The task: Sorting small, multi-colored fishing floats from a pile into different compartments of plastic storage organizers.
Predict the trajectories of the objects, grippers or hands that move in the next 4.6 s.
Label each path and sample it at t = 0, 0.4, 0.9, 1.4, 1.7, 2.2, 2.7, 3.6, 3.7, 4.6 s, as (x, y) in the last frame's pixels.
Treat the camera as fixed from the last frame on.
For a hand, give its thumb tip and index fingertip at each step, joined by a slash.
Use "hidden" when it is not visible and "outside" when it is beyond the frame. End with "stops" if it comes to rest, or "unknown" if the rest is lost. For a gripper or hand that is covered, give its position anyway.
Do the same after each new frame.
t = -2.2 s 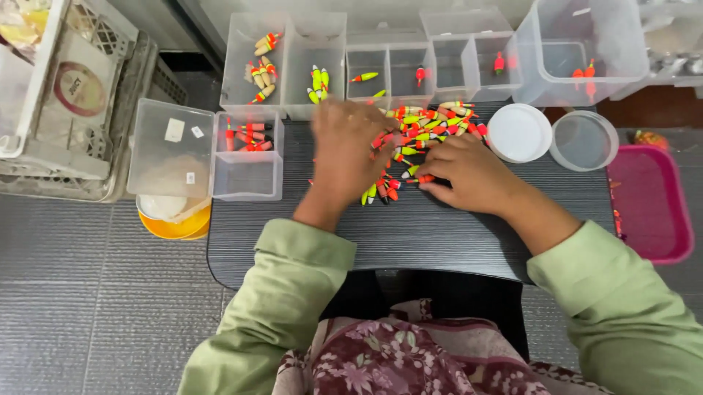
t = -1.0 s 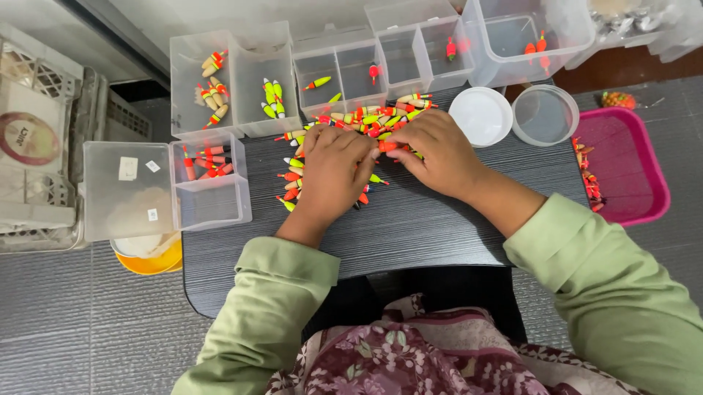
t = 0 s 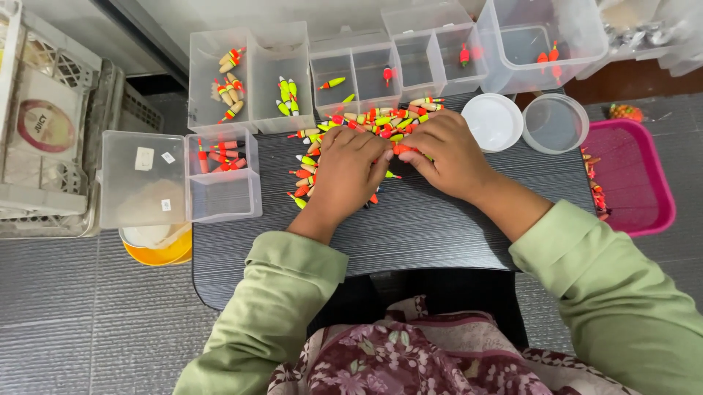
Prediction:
orange fishing float: (401, 149) (402, 149) (401, 147) (401, 149) (401, 149) (401, 147) (401, 147) (403, 149) (413, 136) (546, 56)
yellow fishing float with white tip: hidden hidden hidden hidden hidden hidden hidden hidden (428, 158) (409, 157)
left hand: (390, 153)/(390, 147) (389, 152)/(392, 146) (387, 151)/(390, 145) (388, 152)/(390, 145) (388, 152)/(390, 146) (387, 151)/(388, 145) (390, 151)/(390, 148) (390, 149)/(389, 146) (391, 148)/(387, 136) (401, 165)/(399, 149)
right hand: (400, 155)/(402, 140) (400, 155)/(402, 140) (397, 159)/(400, 136) (400, 156)/(402, 139) (400, 156)/(401, 139) (399, 153)/(400, 137) (399, 153)/(401, 139) (396, 157)/(397, 138) (407, 144)/(408, 129) (414, 164)/(414, 150)

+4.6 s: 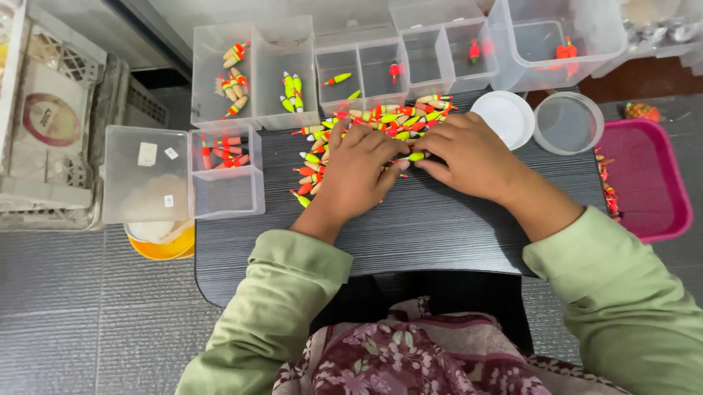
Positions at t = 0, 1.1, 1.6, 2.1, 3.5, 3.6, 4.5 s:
yellow fishing float with white tip: (415, 157) (406, 146) stops
left hand: (406, 166)/(404, 148) (393, 149)/(393, 144) stops
right hand: (419, 164)/(420, 149) (411, 154)/(409, 136) (410, 153)/(410, 134) (413, 150)/(411, 136) (413, 148)/(415, 140) (411, 150)/(414, 136) (409, 156)/(412, 137)

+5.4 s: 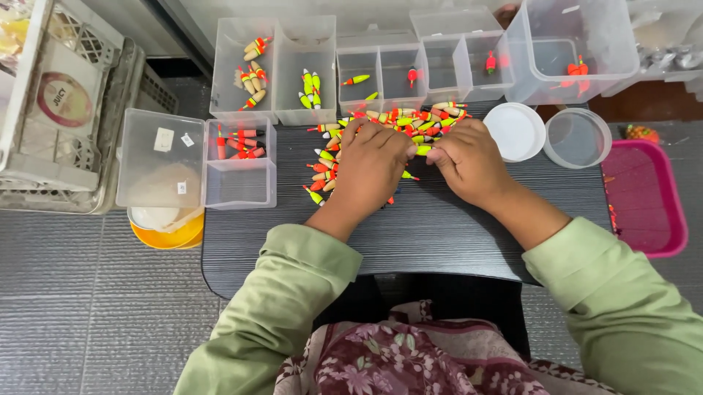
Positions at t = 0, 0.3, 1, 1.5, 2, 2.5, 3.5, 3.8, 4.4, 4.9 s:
yellow fishing float with white tip: (423, 150) (340, 89) hidden hidden hidden hidden hidden hidden hidden hidden
yellow fishing float with white tip: (406, 174) (406, 174) (411, 152) (414, 153) (408, 153) (403, 157) (390, 159) (393, 157) (399, 149) (406, 157)
left hand: (415, 148)/(407, 146) (328, 103)/(326, 96) (406, 159)/(406, 147) (412, 158)/(411, 147) (401, 158)/(406, 143) (398, 163)/(403, 151) (387, 163)/(393, 151) (393, 166)/(394, 150) (396, 157)/(392, 145) (405, 163)/(404, 150)
right hand: (427, 152)/(432, 155) (416, 162)/(422, 152) (421, 156)/(419, 141) (420, 154)/(422, 151) (417, 155)/(421, 150) (413, 160)/(422, 154) (405, 159)/(418, 153) (407, 158)/(418, 150) (413, 154)/(415, 143) (412, 160)/(416, 153)

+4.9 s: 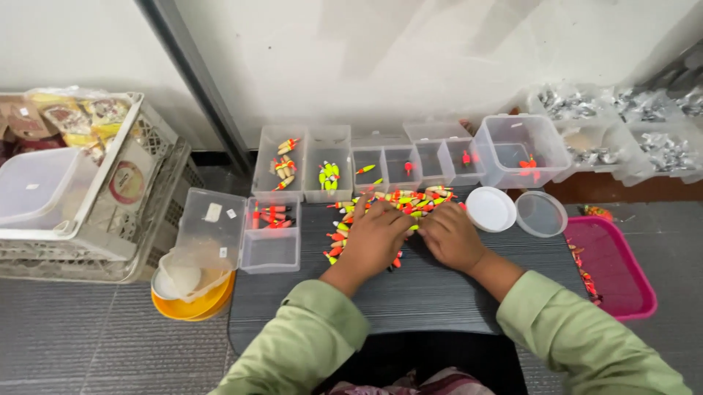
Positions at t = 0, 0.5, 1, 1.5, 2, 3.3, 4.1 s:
yellow fishing float with white tip: (414, 227) (410, 228) (409, 229) (409, 229) (410, 228) (363, 188) hidden
left hand: (413, 232)/(412, 222) (406, 231)/(406, 223) (406, 229)/(401, 223) (408, 228)/(402, 222) (406, 226)/(403, 219) (360, 197)/(358, 193) (398, 234)/(396, 220)

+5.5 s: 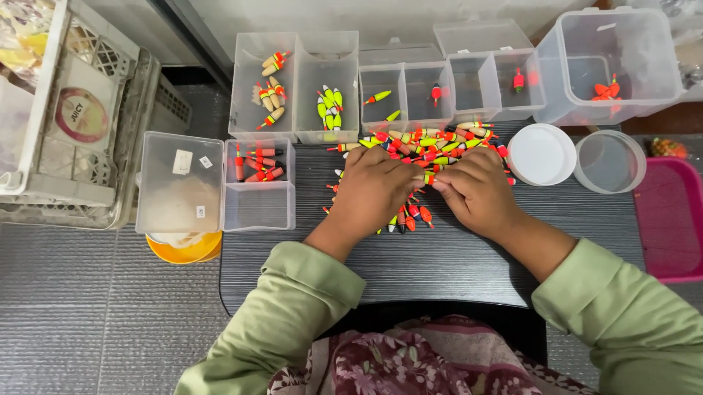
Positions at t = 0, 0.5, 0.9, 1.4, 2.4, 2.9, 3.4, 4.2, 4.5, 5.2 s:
tan wooden float with striped tip: (425, 177) (425, 177) (424, 176) (425, 177) (425, 177) (426, 178) (426, 177) (421, 175) (274, 115) (274, 115)
left hand: (420, 182)/(418, 171) (419, 180)/(419, 168) (418, 180)/(416, 169) (418, 177)/(415, 168) (421, 179)/(417, 168) (421, 183)/(417, 172) (421, 182)/(418, 170) (415, 181)/(412, 168) (278, 128)/(241, 100) (427, 188)/(421, 174)
right hand: (436, 183)/(436, 179) (435, 184)/(436, 178) (437, 183)/(436, 177) (436, 183)/(436, 178) (437, 183)/(436, 177) (436, 184)/(436, 178) (437, 182)/(439, 178) (435, 188)/(435, 175) (431, 180)/(433, 162) (432, 182)/(432, 173)

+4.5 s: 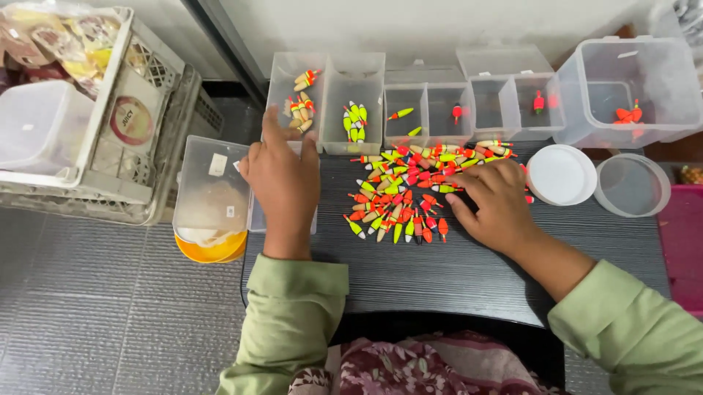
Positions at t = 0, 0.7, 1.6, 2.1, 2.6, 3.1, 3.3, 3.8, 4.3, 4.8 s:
yellow fishing float with red stem: (445, 189) (445, 196) (444, 195) (447, 194) (446, 194) (446, 192) (446, 194) (446, 193) (448, 196) (387, 136)
left hand: (307, 139)/(276, 113) (444, 202)/(438, 188) (440, 202)/(441, 186) (441, 199)/(441, 185) (442, 200)/(444, 184) (441, 197)/(444, 184) (443, 196)/(443, 186) (440, 196)/(442, 184) (444, 198)/(443, 190) (383, 151)/(386, 155)
right hand: (448, 195)/(450, 178) (449, 197)/(449, 188) (454, 200)/(455, 197) (455, 198)/(457, 197) (456, 199)/(456, 196) (455, 198)/(455, 195) (455, 199)/(454, 196) (455, 198)/(453, 194) (459, 199)/(459, 202) (458, 192)/(457, 174)

